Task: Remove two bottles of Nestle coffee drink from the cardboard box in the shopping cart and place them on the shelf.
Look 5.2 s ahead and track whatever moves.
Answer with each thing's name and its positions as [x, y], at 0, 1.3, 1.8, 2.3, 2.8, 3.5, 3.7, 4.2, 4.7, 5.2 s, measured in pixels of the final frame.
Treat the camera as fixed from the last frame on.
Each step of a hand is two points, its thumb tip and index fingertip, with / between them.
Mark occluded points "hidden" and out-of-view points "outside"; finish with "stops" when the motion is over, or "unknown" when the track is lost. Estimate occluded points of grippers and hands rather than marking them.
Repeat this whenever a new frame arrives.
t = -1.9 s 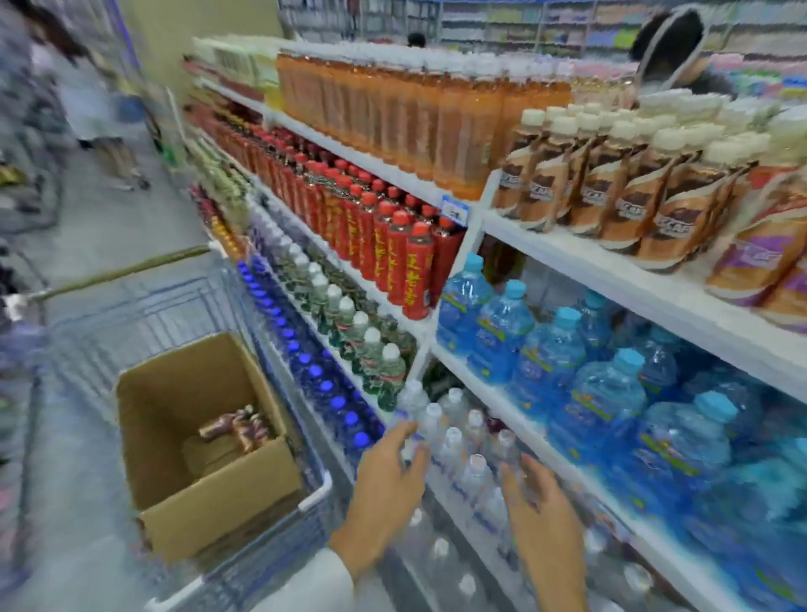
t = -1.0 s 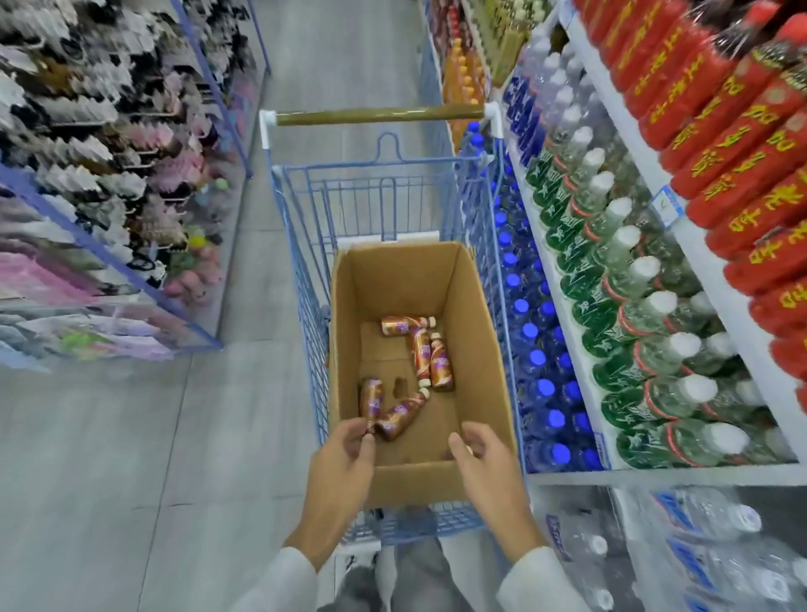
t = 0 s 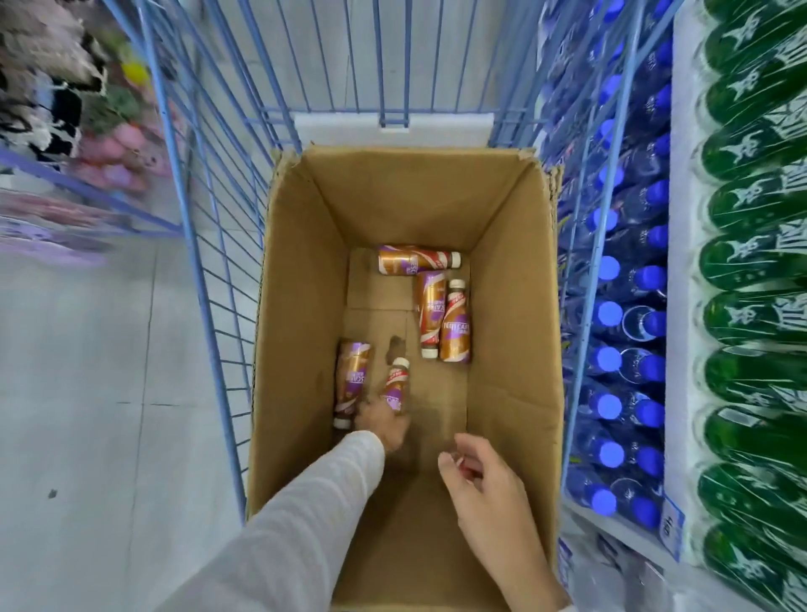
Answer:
purple-label Nescafe coffee bottle: [395, 386] [283, 440] outside hidden hidden hidden hidden hidden hidden hidden
purple-label Nescafe coffee bottle: [351, 382] [379, 407] outside hidden hidden hidden hidden hidden hidden hidden
left hand: [406, 415]/[373, 397] [303, 475]/[263, 433] outside unknown
right hand: [442, 453]/[448, 434] [382, 435]/[393, 405] outside unknown

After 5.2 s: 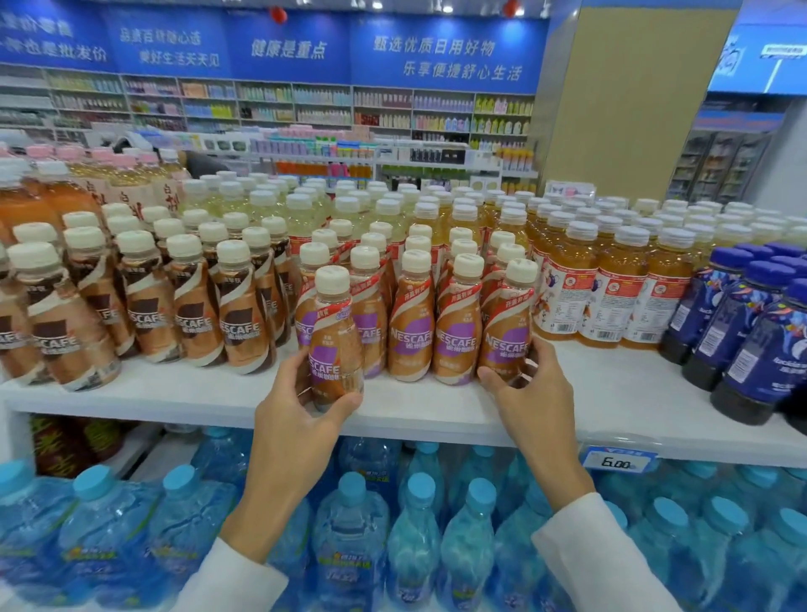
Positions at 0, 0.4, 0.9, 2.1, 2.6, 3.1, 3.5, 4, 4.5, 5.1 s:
purple-label Nescafe coffee bottle: [334, 341] [299, 334] stops
left hand: [363, 395]/[321, 348] [321, 388]/[292, 343] [327, 381]/[283, 347] [333, 377]/[285, 351] [265, 477]/[234, 442] outside unknown
right hand: [481, 365]/[521, 332] [481, 365]/[524, 334] [482, 364]/[523, 334] [480, 367]/[519, 338] [466, 433]/[490, 388] outside outside outside outside outside

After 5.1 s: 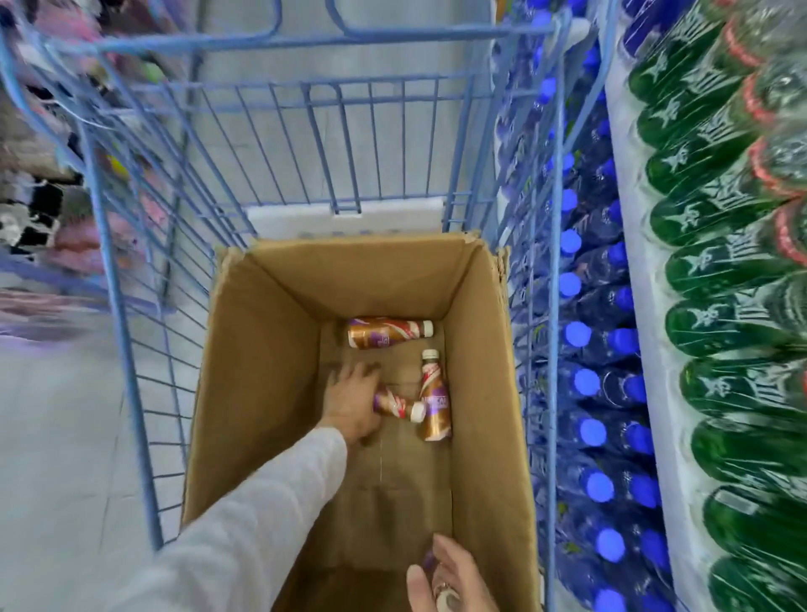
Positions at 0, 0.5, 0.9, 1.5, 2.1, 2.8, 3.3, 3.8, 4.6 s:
purple-label Nescafe coffee bottle: [395, 405] [308, 491] [296, 512] outside hidden hidden hidden hidden hidden
purple-label Nescafe coffee bottle: [434, 397] [429, 378] [404, 396] outside hidden hidden hidden hidden hidden
left hand: [379, 409]/[375, 369] [325, 491]/[309, 480] [309, 511]/[281, 495] unknown
right hand: [399, 570]/[422, 532] [403, 412]/[436, 392] [381, 408]/[404, 408] outside unknown

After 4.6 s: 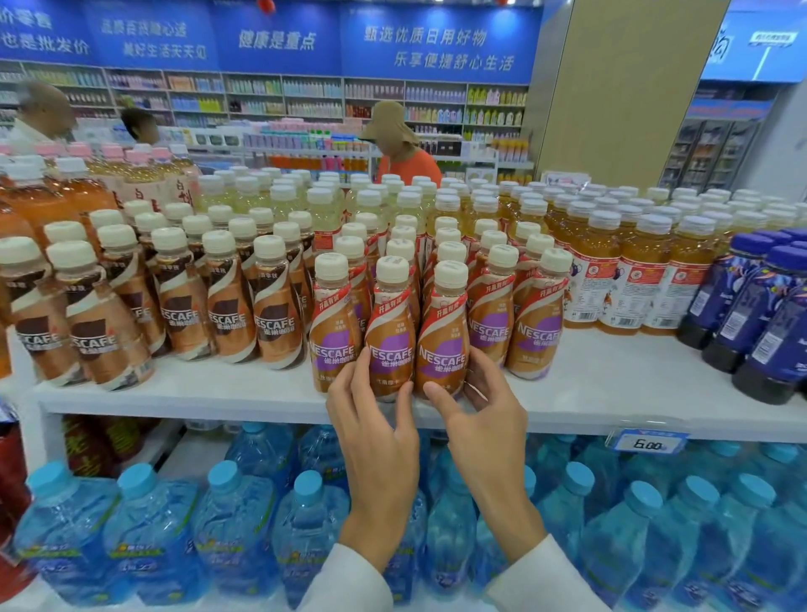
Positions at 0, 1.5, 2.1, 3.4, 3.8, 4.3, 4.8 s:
left hand: [408, 385]/[365, 348] [347, 366]/[311, 325] [354, 374]/[315, 332] unknown
right hand: [425, 383]/[458, 346] [422, 377]/[457, 345] [425, 379]/[462, 347] outside outside unknown

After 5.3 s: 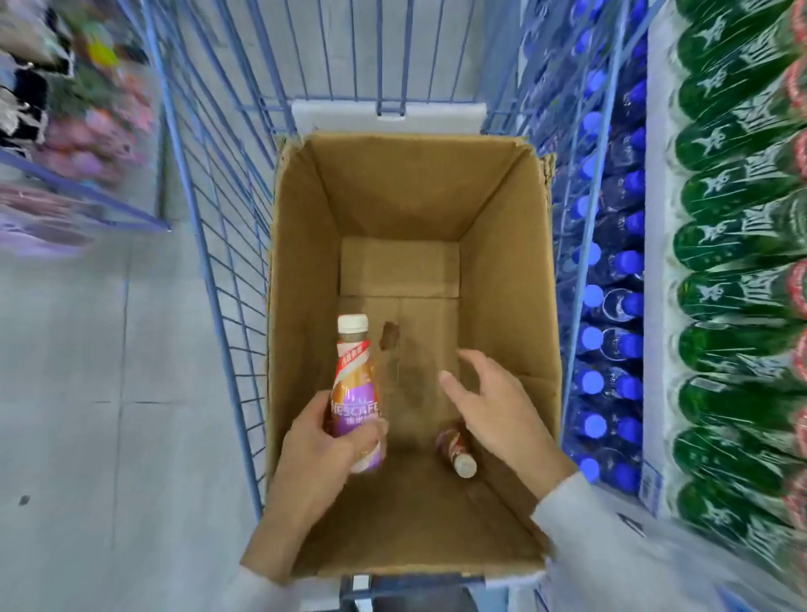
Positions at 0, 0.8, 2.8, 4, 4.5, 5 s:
purple-label Nescafe coffee bottle: [356, 395] [324, 414] [319, 429] hidden hidden hidden
purple-label Nescafe coffee bottle: [455, 452] [454, 454] [412, 330] hidden hidden hidden
left hand: [387, 421]/[363, 402] [349, 474]/[317, 415] [323, 420]/[312, 396] unknown
right hand: [441, 370]/[455, 350] [441, 433]/[444, 425] [389, 342]/[412, 323] unknown

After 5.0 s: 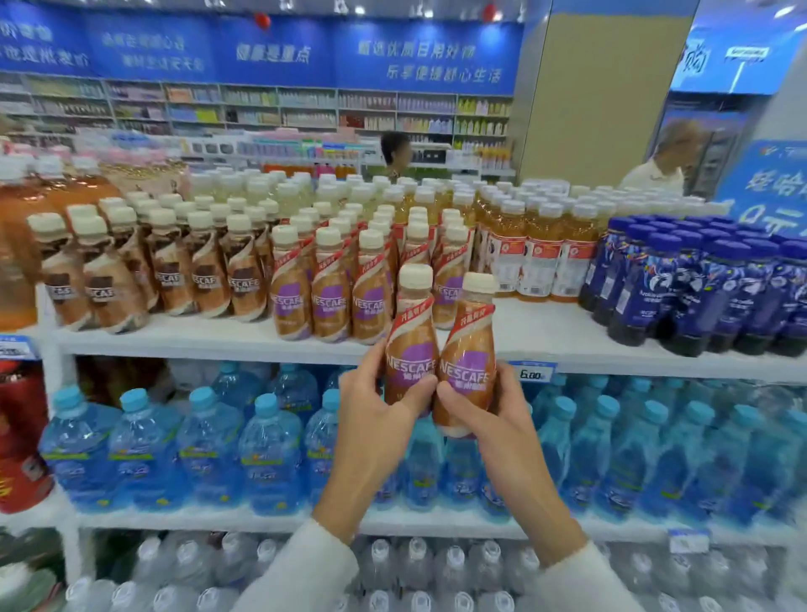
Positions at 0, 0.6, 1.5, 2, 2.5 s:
purple-label Nescafe coffee bottle: [411, 343] [412, 300] [411, 289] stops
purple-label Nescafe coffee bottle: [467, 356] [454, 295] stops
left hand: [435, 377]/[407, 336] [426, 325]/[390, 296] [420, 341]/[394, 313] [420, 337]/[395, 312] [415, 348]/[392, 317]
right hand: [436, 389]/[460, 361] [434, 325]/[457, 298] [438, 323]/[466, 299] [434, 329]/[466, 302] [444, 340]/[463, 315]

